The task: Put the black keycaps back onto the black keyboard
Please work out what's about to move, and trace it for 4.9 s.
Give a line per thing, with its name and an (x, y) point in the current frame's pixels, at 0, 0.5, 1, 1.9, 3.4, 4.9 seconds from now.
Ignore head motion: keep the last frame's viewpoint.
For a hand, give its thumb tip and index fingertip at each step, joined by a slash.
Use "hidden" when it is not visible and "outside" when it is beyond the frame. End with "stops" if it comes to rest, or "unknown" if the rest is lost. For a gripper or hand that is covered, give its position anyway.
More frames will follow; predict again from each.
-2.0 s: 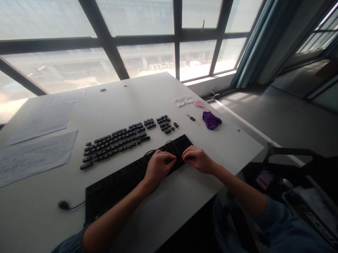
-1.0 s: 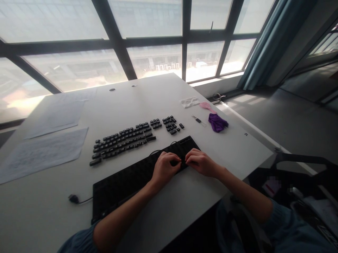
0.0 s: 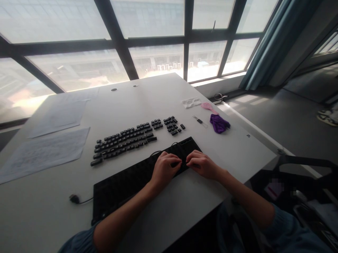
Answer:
small black keycap: hidden hidden hidden (173, 133) (194, 160) (195, 159)
small black keycap: hidden hidden hidden (177, 130) (198, 157) (195, 152)
left hand: (181, 163)/(183, 163) (184, 165)/(183, 168) (182, 164)/(184, 161) (174, 135)/(175, 134) (194, 162)/(197, 160) (194, 163)/(194, 163)
right hand: (188, 165)/(189, 169) (190, 165)/(189, 169) (189, 166)/(187, 170) (180, 131)/(179, 133) (201, 156)/(200, 158) (196, 150)/(196, 153)

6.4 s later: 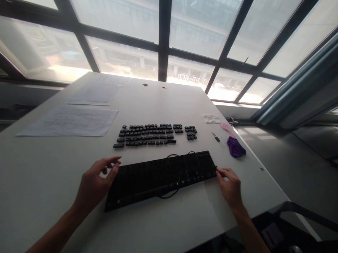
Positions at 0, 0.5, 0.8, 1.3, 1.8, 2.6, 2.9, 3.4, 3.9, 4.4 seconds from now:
wide black keycap: (118, 145) (118, 145) (118, 145) (120, 149) (117, 149) (115, 199) (117, 200) (118, 196) (118, 197) (119, 205)
small black keycap: hidden hidden hidden hidden (123, 148) (122, 198) (121, 200) stops
left hand: (118, 165)/(119, 158) (118, 166)/(120, 158) (105, 161)/(106, 156) (117, 150)/(120, 147) (116, 151)/(119, 150) (110, 202)/(113, 202) (109, 204)/(115, 205) (112, 201)/(112, 204) (112, 201)/(113, 203) (113, 209)/(114, 206)
right hand: (218, 171)/(215, 169) (218, 174)/(215, 172) (207, 161)/(205, 160) (128, 147)/(129, 148) (125, 149)/(124, 150) (124, 199)/(121, 202) (122, 200)/(122, 207) (123, 202)/(123, 208) (122, 202)/(125, 208) (123, 203)/(126, 208)

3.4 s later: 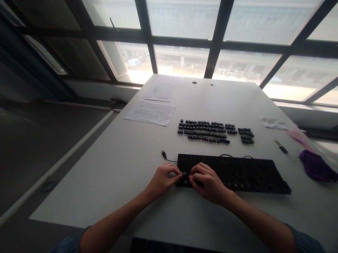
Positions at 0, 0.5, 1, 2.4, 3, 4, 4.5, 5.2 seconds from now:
wide black keycap: (184, 174) (185, 174) (185, 181) (180, 177) hidden hidden hidden hidden
small black keycap: (189, 136) (189, 136) (189, 136) (191, 139) (198, 178) hidden hidden hidden
small black keycap: (193, 137) (193, 137) (193, 137) (196, 140) (202, 178) hidden hidden hidden
left hand: (182, 176)/(182, 178) (182, 176)/(183, 177) (184, 182)/(183, 180) (192, 141)/(192, 140) (197, 178)/(199, 178) (184, 158)/(187, 166) (194, 155)/(193, 163) (204, 158)/(206, 163)
right hand: (192, 180)/(192, 185) (191, 180)/(192, 185) (191, 180)/(192, 185) (196, 142)/(195, 143) (202, 178)/(201, 179) (206, 177)/(204, 179) (216, 169)/(212, 169) (205, 161)/(203, 163)

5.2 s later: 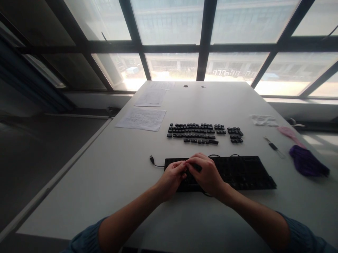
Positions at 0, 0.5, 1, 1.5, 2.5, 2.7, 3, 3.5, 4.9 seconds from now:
small black keycap: (185, 140) (185, 140) (185, 140) (185, 140) (185, 140) (185, 140) (185, 141) (189, 179) (193, 185)
small black keycap: (189, 140) (189, 140) (189, 140) (189, 140) (189, 140) (188, 140) (188, 141) (196, 176) (196, 184)
left hand: (187, 162)/(190, 167) (189, 164)/(190, 170) (185, 160)/(187, 164) (183, 139)/(184, 138) (184, 141)/(186, 140) (186, 141)/(188, 142) (186, 141)/(188, 142) (190, 181)/(191, 180) (193, 185)/(193, 187)
right hand: (187, 164)/(185, 166) (188, 166)/(186, 168) (196, 160)/(190, 160) (196, 140)/(195, 138) (193, 139)/(191, 140) (189, 140)/(189, 142) (188, 140)/(188, 142) (199, 177)/(196, 177) (197, 184)/(198, 188)

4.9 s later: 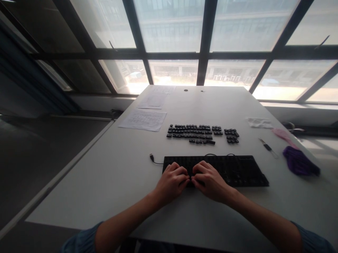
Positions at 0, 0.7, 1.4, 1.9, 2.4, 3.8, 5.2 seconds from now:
small black keycap: (191, 141) (191, 140) (196, 168) (197, 176) (198, 177) hidden hidden
small black keycap: (194, 141) (194, 140) (201, 168) (202, 175) (202, 176) hidden hidden
small black keycap: (198, 141) (198, 141) (198, 141) (198, 141) (198, 141) (203, 155) (208, 178)
small black keycap: (201, 141) (201, 141) (201, 141) (201, 141) (201, 141) (207, 154) (211, 178)
left hand: (189, 180)/(189, 182) (190, 140)/(192, 140) (195, 169)/(198, 169) (195, 178)/(199, 179) (199, 178)/(199, 179) (202, 157)/(204, 157) (208, 179)/(207, 179)
right hand: (193, 180)/(194, 184) (195, 142)/(194, 142) (202, 168)/(201, 169) (203, 177)/(202, 179) (203, 178)/(203, 181) (208, 153)/(207, 155) (213, 179)/(213, 183)

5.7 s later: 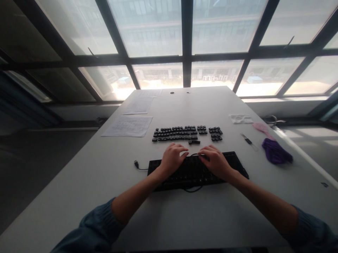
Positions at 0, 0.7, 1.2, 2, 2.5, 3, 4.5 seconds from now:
small black keycap: (190, 142) (191, 142) (200, 170) (201, 175) (199, 173) (201, 176) hidden
long black keycap: (196, 142) (196, 141) (207, 167) (207, 173) (206, 172) (206, 173) (212, 170)
left hand: (189, 153)/(189, 151) (192, 144)/(193, 143) (201, 172)/(204, 173) (201, 176)/(202, 180) (199, 174)/(202, 175) (202, 179)/(204, 179) (208, 168)/(209, 169)
right hand: (200, 156)/(197, 156) (200, 143)/(198, 143) (213, 170)/(209, 170) (212, 174)/(208, 175) (211, 174)/(207, 174) (211, 174)/(208, 176) (219, 170)/(211, 172)

